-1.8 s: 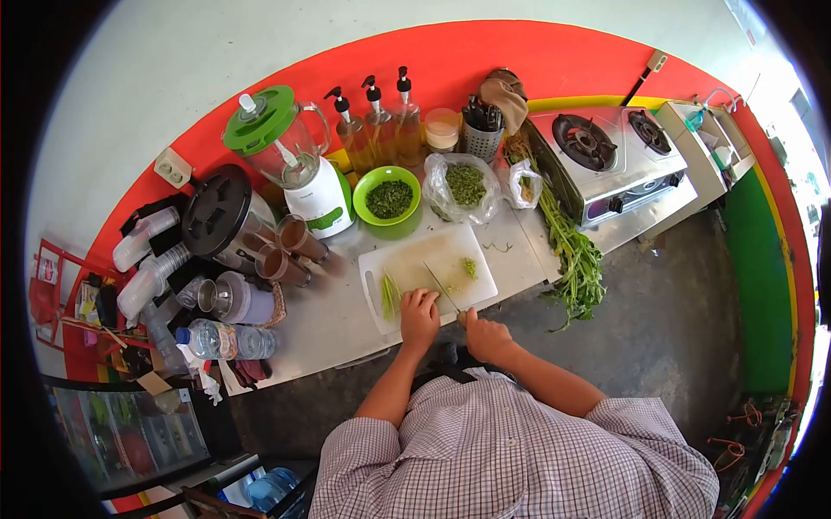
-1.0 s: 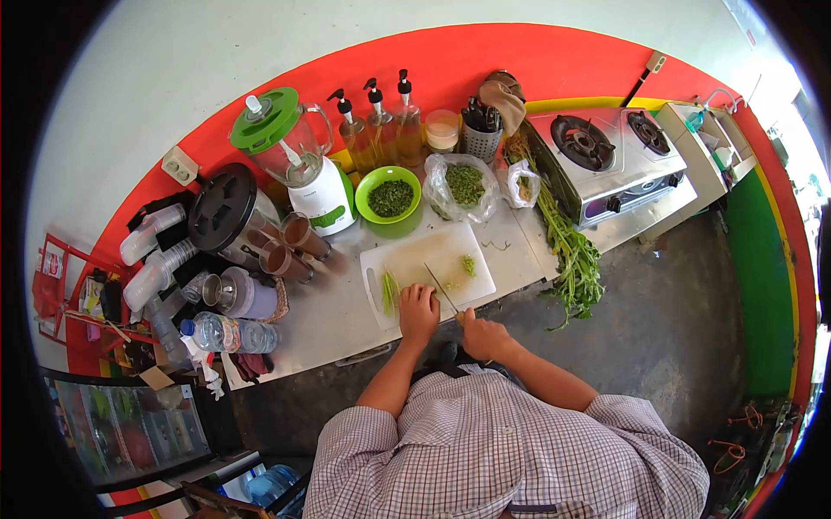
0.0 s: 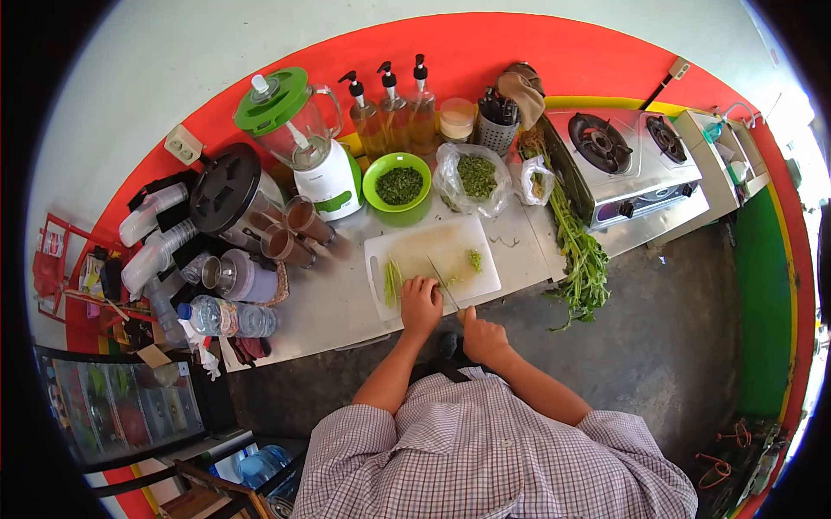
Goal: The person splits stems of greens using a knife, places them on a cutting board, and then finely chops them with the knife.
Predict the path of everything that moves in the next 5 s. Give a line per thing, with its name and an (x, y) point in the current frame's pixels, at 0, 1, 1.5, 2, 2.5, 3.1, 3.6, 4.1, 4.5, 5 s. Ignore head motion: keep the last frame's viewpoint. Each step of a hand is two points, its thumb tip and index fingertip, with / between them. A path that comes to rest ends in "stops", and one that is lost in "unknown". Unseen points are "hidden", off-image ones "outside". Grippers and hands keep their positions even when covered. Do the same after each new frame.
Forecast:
kitchen knife with wooden handle: (445, 285) (440, 283) (441, 286) (441, 286) (474, 273) (471, 278) (463, 273) stops
small bunch of green stems: (443, 283) (441, 284) (442, 286) (438, 289) (435, 292) (464, 275) (460, 278) stops
left hand: (436, 289)/(435, 284) (436, 293)/(435, 288) (436, 292)/(435, 291) (436, 299)/(437, 292) (434, 302)/(433, 298) (461, 281)/(462, 280) (449, 288)/(458, 282) stops
right hand: (471, 334)/(476, 309) (465, 329)/(470, 311) (463, 336)/(469, 314) (456, 335)/(467, 315) (488, 320)/(499, 301) (490, 323)/(498, 301) (488, 319)/(492, 293) (490, 326)/(493, 301) (487, 326)/(491, 303) (486, 324)/(488, 296)

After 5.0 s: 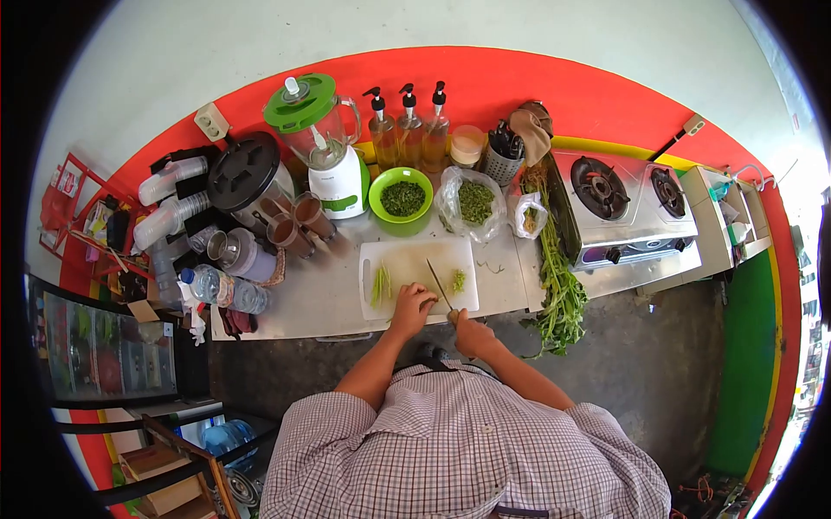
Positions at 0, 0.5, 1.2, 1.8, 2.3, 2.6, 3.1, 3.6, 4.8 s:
left hand: (432, 304)/(435, 299) (432, 305)/(436, 300) (432, 305)/(430, 300) (432, 305)/(432, 301) (432, 304)/(432, 299) (432, 305)/(432, 299) (431, 305)/(431, 300) (431, 305)/(430, 300) (413, 296)/(413, 292)

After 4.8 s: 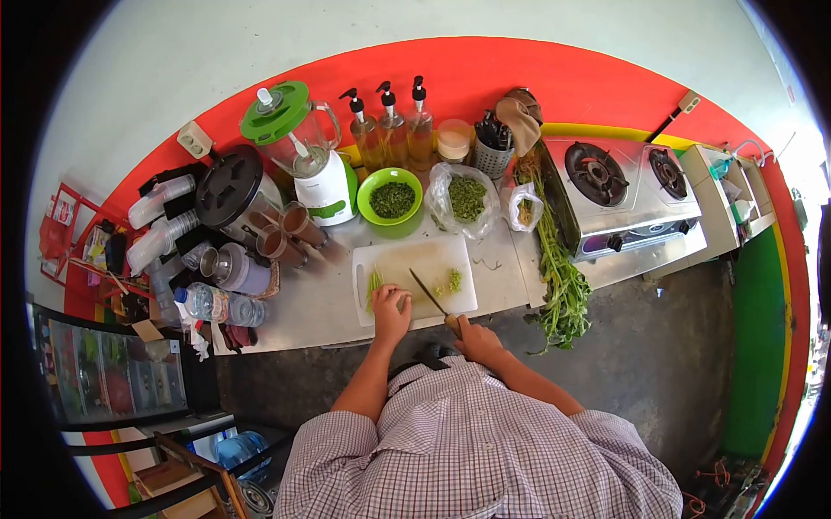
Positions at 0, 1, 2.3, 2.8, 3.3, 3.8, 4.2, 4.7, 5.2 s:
kitchen knife with wooden handle: (434, 300) (452, 287) (436, 293) (437, 301) (433, 296) (432, 293) stops
split green stem: (377, 284) (422, 299) (427, 295) (431, 297) (429, 298) (426, 294) stops
left hand: (408, 300)/(408, 296) (419, 309)/(423, 302) (427, 325)/(424, 298) (412, 327)/(428, 299) (418, 335)/(426, 298) (421, 338)/(424, 297) stops
right hand: (456, 344)/(463, 324) (465, 329)/(476, 313) (453, 338)/(464, 317) (455, 345)/(462, 330) (453, 344)/(460, 327) (450, 337)/(458, 320) stops

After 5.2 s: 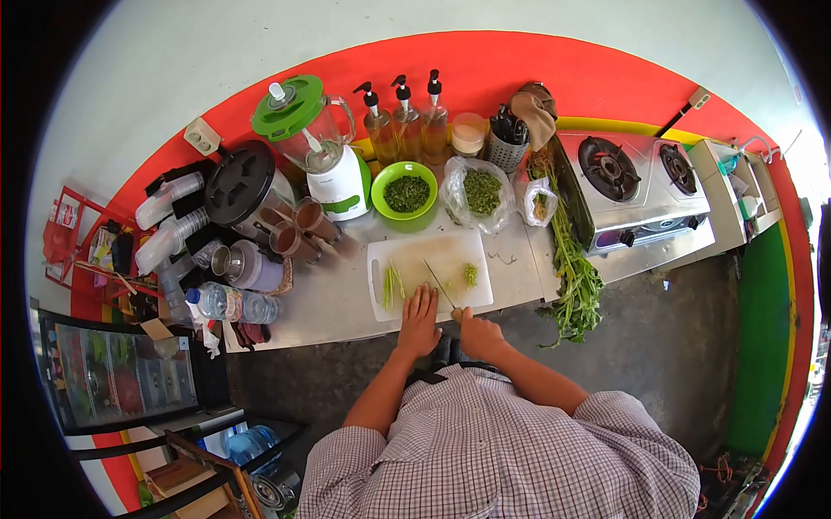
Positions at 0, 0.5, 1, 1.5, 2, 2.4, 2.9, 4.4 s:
kitchen knife with wooden handle: (443, 289) (442, 290) (441, 292) (437, 292) (446, 299) (474, 285) (476, 270) (459, 293)
right hand: (467, 337)/(472, 312) (467, 338)/(472, 314) (468, 336)/(472, 315) (463, 338)/(468, 313) (472, 339)/(478, 320) (491, 330)/(500, 318) (490, 307)/(500, 299) (478, 335)/(485, 318)

